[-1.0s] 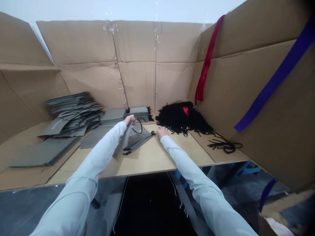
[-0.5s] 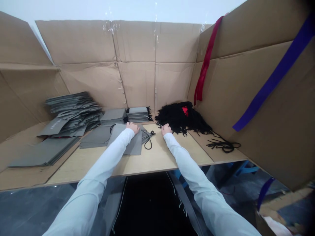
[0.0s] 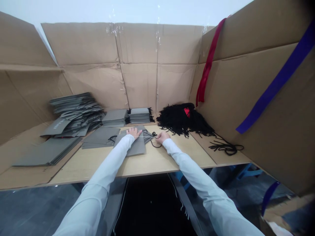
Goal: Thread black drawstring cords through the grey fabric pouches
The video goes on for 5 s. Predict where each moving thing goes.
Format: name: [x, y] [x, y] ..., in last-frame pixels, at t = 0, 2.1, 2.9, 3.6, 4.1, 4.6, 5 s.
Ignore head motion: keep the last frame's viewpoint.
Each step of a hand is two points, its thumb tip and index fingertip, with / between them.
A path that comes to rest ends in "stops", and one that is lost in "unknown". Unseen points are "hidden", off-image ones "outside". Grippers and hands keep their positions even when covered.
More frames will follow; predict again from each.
grey fabric pouch: [131, 142] [141, 143] stops
black drawstring cord: [155, 143] [151, 137] [153, 138] stops
thin white threading rod: [149, 135] [143, 121] [156, 126] [172, 129] [172, 129] stops
left hand: [141, 130]/[137, 131] [146, 124]/[147, 123] [149, 127]/[149, 127] [149, 130]/[146, 129] [149, 131]/[147, 129] [149, 131]/[145, 128] [150, 132]/[149, 130]

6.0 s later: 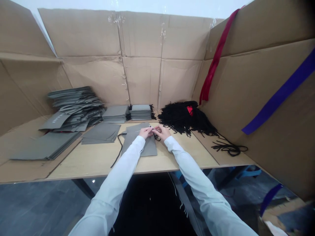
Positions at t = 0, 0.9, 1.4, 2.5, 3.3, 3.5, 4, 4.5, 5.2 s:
grey fabric pouch: [141, 141] [140, 142] [147, 138] [153, 143] [159, 122] [159, 128] [161, 129] [163, 129] [169, 132]
black drawstring cord: [156, 135] [159, 133] [154, 125] [164, 132] [158, 120] [158, 123] [158, 125] [159, 125] [162, 125]
thin white threading rod: hidden hidden hidden [197, 127] [190, 119] [190, 122] [197, 121] [202, 112] [196, 103]
left hand: [153, 127]/[154, 129] [150, 135]/[149, 132] [148, 123]/[148, 122] [154, 126]/[152, 123] [151, 120]/[150, 122] [152, 124]/[150, 125] [155, 128]/[154, 128] [158, 129]/[157, 129] [160, 130]/[161, 128]
right hand: [153, 131]/[155, 130] [159, 131]/[160, 131] [157, 128]/[157, 129] [167, 133]/[168, 131] [165, 119]/[164, 121] [165, 123]/[164, 124] [166, 124]/[165, 125] [163, 123]/[166, 125] [166, 125]/[165, 124]

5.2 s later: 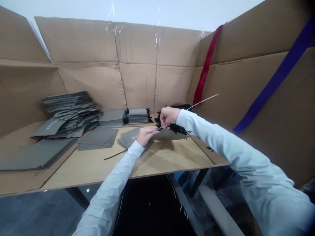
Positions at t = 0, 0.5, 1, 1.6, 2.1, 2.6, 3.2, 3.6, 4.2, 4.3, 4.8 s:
grey fabric pouch: [166, 134] [167, 136] [166, 147] [169, 142] [161, 132] [161, 134] [160, 133] [162, 135] [161, 132] stops
black drawstring cord: [159, 128] [160, 128] [156, 126] [157, 126] [153, 121] [153, 122] [151, 123] [153, 117] [156, 120] [155, 119] [155, 114]
thin white threading rod: [191, 107] [186, 101] [184, 106] [189, 109] [171, 104] [170, 99] [162, 103] [156, 109] hidden hidden hidden
left hand: [158, 133]/[159, 131] [159, 133]/[160, 132] [153, 131]/[154, 132] [156, 130]/[156, 132] [150, 125]/[151, 123] [152, 128]/[151, 126] [151, 129]/[150, 129] [152, 125]/[152, 125] [153, 124]/[153, 122] [153, 123]/[154, 121] [152, 123]/[153, 119]
right hand: [164, 128]/[163, 128] [164, 126]/[161, 125] [157, 127]/[161, 129] [162, 131]/[164, 132] [179, 98]/[178, 94] [180, 85]/[180, 87] [166, 91]/[168, 92] [157, 102]/[159, 102] [152, 118]/[155, 116] [152, 118]/[154, 117] [155, 108]/[155, 110]

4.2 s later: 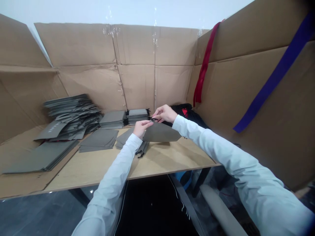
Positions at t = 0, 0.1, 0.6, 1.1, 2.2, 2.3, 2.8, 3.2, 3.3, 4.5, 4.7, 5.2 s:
grey fabric pouch: [160, 132] [160, 132] [159, 131] [159, 130] [170, 133] [171, 133] [162, 135] hidden hidden [164, 136] stops
black drawstring cord: [155, 120] [154, 119] [154, 115] [154, 113] [149, 133] [150, 131] [146, 130] [145, 132] [144, 132] [143, 128] [143, 128] [148, 128]
left hand: [152, 124]/[153, 122] [152, 123]/[153, 122] [151, 123]/[152, 119] [153, 119]/[153, 115] [149, 139]/[149, 134] [150, 136]/[150, 134] [145, 126]/[147, 125] [143, 129]/[145, 129] [143, 128]/[145, 129] [142, 130]/[136, 126] [141, 129]/[135, 126] [148, 132]/[145, 128]
right hand: [151, 118]/[154, 116] [151, 118]/[153, 117] [154, 108]/[154, 110] [153, 109]/[153, 112] [179, 111]/[177, 113] [181, 114]/[179, 115] [173, 121]/[170, 123] unknown

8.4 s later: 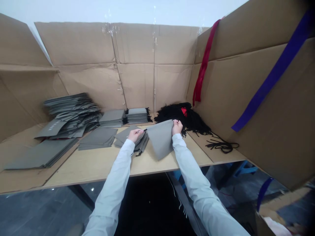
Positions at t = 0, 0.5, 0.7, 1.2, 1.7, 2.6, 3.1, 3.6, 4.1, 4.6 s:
grey fabric pouch: [160, 138] [160, 139] [160, 139] [162, 139] [159, 144] [157, 144] [158, 145] [160, 151] stops
black drawstring cord: [144, 130] [142, 130] [142, 130] [145, 131] [133, 162] [134, 165] stops
left hand: [145, 131]/[145, 132] [142, 130]/[142, 129] [143, 130]/[142, 130] [144, 134]/[142, 134] [144, 135]/[144, 134] [146, 135]/[145, 135] [145, 135]/[144, 136] stops
right hand: [175, 120]/[174, 122] [171, 120]/[171, 122] [170, 120]/[169, 122] [172, 119]/[172, 123] [169, 121]/[165, 123] [165, 122]/[163, 120] [165, 124]/[164, 122] [168, 128]/[166, 126] [165, 128]/[165, 128] [167, 125]/[165, 124]

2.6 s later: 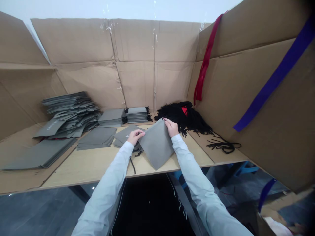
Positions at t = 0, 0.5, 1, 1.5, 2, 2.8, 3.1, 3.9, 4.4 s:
grey fabric pouch: [157, 144] [158, 145] [160, 151] [161, 151] [161, 149] [160, 151] [160, 153] [162, 150] [163, 149]
right hand: [165, 122]/[163, 119] [165, 123]/[164, 121] [167, 128]/[166, 126] [165, 127]/[165, 127] [167, 124]/[165, 123] [167, 125]/[165, 126] [168, 129]/[167, 129] [168, 126]/[168, 127] [170, 124]/[170, 124]

